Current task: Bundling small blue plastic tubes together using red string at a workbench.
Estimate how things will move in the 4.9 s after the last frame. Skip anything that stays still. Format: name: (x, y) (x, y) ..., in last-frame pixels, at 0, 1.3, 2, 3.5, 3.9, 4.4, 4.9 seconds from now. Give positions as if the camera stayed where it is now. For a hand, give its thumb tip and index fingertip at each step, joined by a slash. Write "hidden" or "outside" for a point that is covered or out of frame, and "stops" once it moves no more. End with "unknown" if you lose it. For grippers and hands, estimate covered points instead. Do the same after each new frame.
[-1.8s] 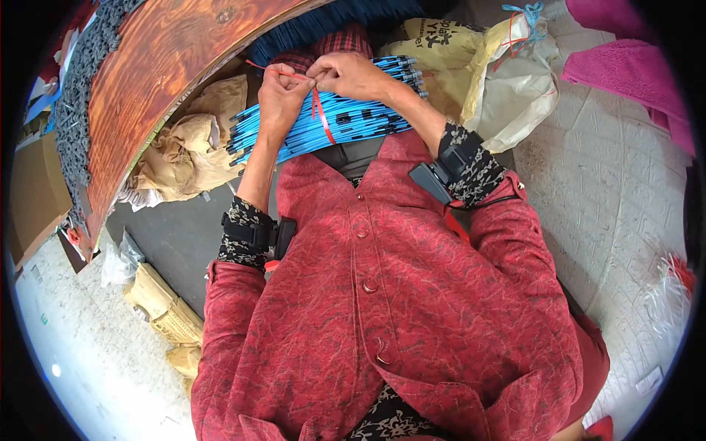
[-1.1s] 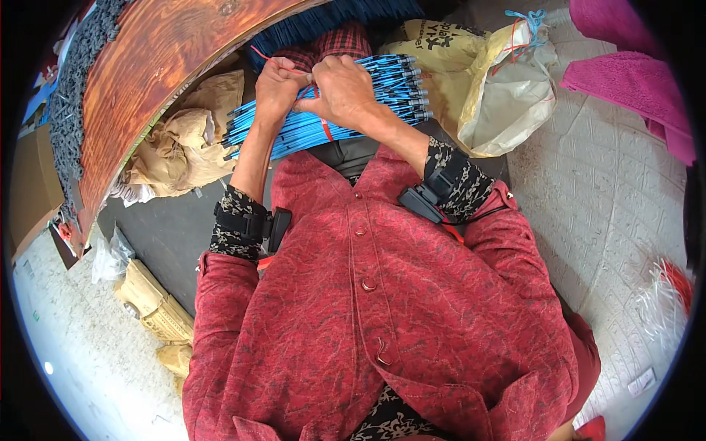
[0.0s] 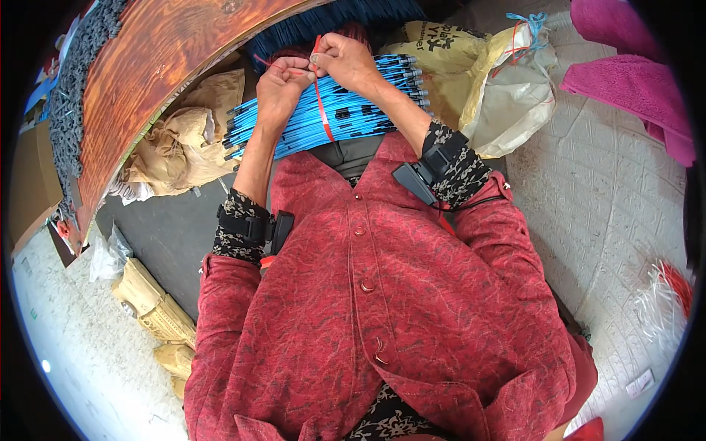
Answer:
red string: (321, 104) (320, 107) (322, 110) (323, 110) (322, 110) (326, 113) (328, 123)
left hand: (314, 76)/(307, 65) (305, 63)/(312, 72) (308, 70)/(312, 55) (307, 68)/(303, 55) (302, 61)/(312, 64) (324, 52)/(325, 55) (330, 58)/(325, 55)
right hand: (312, 58)/(316, 60) (295, 64)/(300, 59) (323, 58)/(320, 66) (314, 76)/(322, 80) (313, 74)/(320, 76) (308, 70)/(306, 66) (316, 88)/(317, 87)

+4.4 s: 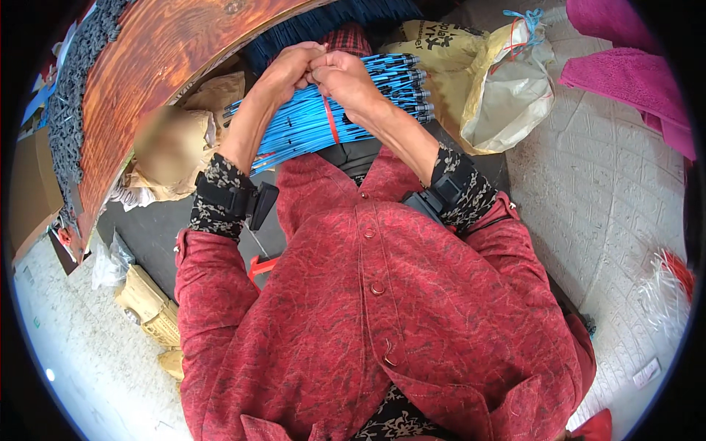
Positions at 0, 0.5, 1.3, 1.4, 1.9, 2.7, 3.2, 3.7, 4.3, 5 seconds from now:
bundle of blue plastic tubes: (329, 108) (329, 103) (329, 110) (327, 110) (325, 103) (327, 67) (335, 111) (337, 99) (338, 95) (338, 105)
red string: (329, 114) (330, 123) (330, 112) (328, 112) (326, 114) (311, 93) (315, 106) (315, 91) (313, 80) (342, 114)
left hand: (324, 53)/(326, 56) (330, 59)/(324, 56) (339, 66)/(335, 61) (338, 67)/(338, 62) (328, 53)/(322, 51) (310, 33)/(307, 27) (308, 51)/(302, 54) (313, 39)/(310, 39) (316, 46)/(312, 46) (321, 54)/(314, 48)
right hand: (309, 71)/(307, 67) (319, 89)/(319, 88) (320, 99)/(323, 94) (306, 95)/(309, 94) (294, 71)/(298, 81) (269, 39)/(273, 40) (311, 150)/(322, 147) (313, 129)/(320, 128) (304, 99)/(312, 98) (327, 87)/(337, 84)

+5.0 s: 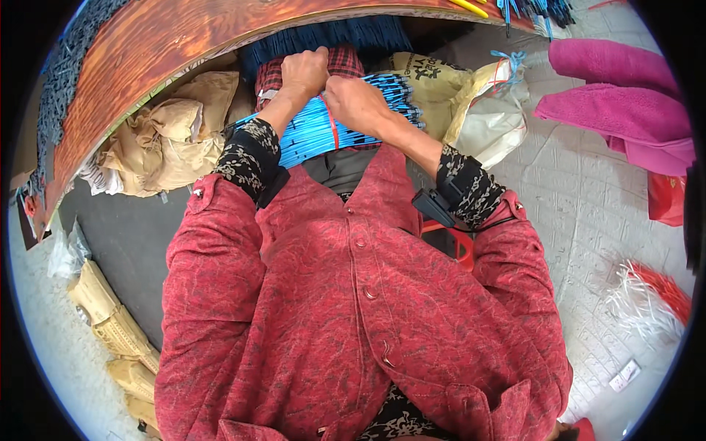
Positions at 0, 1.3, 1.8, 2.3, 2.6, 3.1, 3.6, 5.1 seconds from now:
left hand: (324, 68)/(318, 60) (307, 52)/(303, 59) (308, 91)/(300, 98) (314, 94)/(315, 93) (316, 90)/(321, 94) (323, 87)/(322, 94) (322, 92)/(318, 96) (324, 97)/(319, 99)
right hand: (328, 96)/(336, 96) (326, 116)/(327, 110) (328, 116)/(330, 111) (329, 116)/(329, 113) (327, 118)/(323, 110) (338, 109)/(336, 107) (346, 89)/(341, 89) (332, 98)/(338, 91)

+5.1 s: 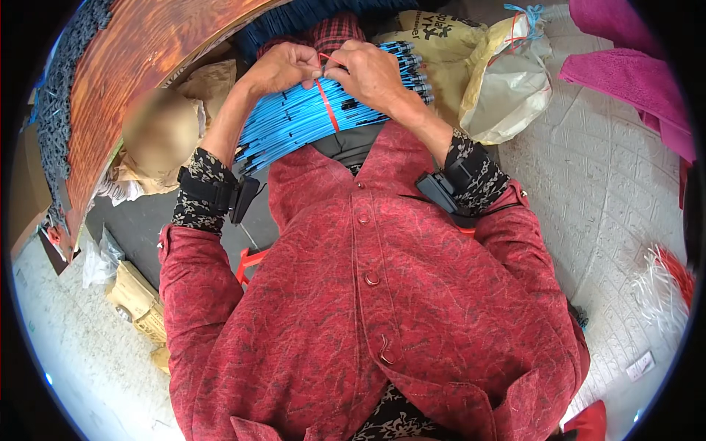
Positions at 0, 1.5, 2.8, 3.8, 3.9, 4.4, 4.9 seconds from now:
left hand: (321, 74)/(316, 78) (309, 78)/(312, 67) (297, 59)/(292, 53) (306, 57)/(306, 49) (303, 56)/(302, 47) (304, 43)/(304, 34) (310, 69)/(310, 65)
right hand: (329, 74)/(335, 65) (325, 69)/(324, 60) (308, 75)/(318, 72) (319, 70)/(329, 69) (319, 70)/(327, 69) (316, 71)/(320, 67) (315, 71)/(318, 69)

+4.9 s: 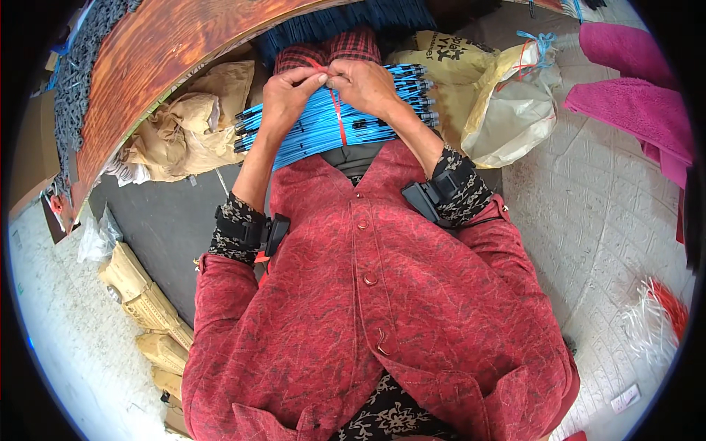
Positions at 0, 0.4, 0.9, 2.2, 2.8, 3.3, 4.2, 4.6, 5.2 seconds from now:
left hand: (324, 80)/(325, 76) (316, 76)/(321, 80) (334, 84)/(332, 89) (330, 89)/(329, 88) (322, 93)/(322, 81) (322, 85)/(322, 76) (322, 76)/(325, 60) (322, 76)/(322, 62) (324, 77)/(321, 75)
right hand: (329, 82)/(332, 80) (334, 81)/(339, 82) (341, 75)/(345, 80) (341, 90)/(343, 89) (332, 91)/(332, 82) (330, 88)/(333, 86) (333, 76)/(331, 72) stops

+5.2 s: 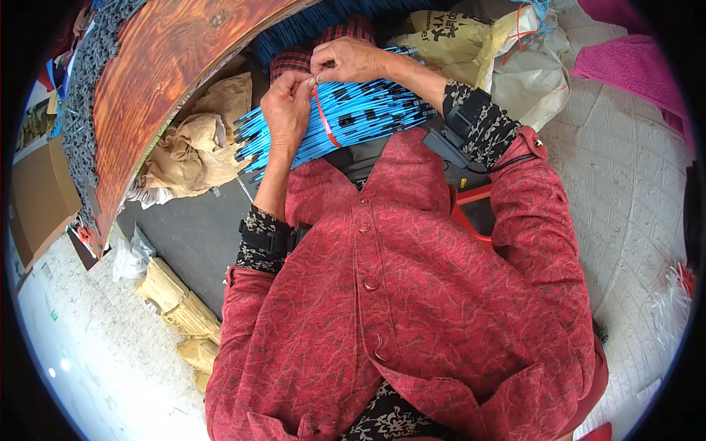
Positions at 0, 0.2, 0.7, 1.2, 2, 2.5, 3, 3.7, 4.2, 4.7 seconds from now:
bundle of blue plastic tubes: (331, 112) (330, 114) (332, 110) (333, 109) (329, 105) (324, 80) (318, 85) (318, 83) (314, 84) (311, 82)
red string: (322, 115) (323, 116) (324, 114) (317, 121) (323, 100) (322, 81) (318, 86) (324, 77) (320, 83) (312, 83)
left hand: (312, 80)/(310, 79) (310, 82)/(307, 79) (307, 81)/(305, 79) (300, 79)/(304, 79) (336, 136)/(310, 76) (335, 108)/(303, 48) (331, 107)/(312, 58) (339, 97)/(317, 52) stops
right hand: (318, 82)/(321, 75) (318, 82)/(321, 77) (317, 95)/(311, 80) (309, 84)/(314, 81) (308, 60)/(309, 62) (298, 35)/(291, 37) (300, 49)/(293, 51) (334, 79)/(331, 64) (329, 84)/(331, 80) (301, 61)/(308, 73)

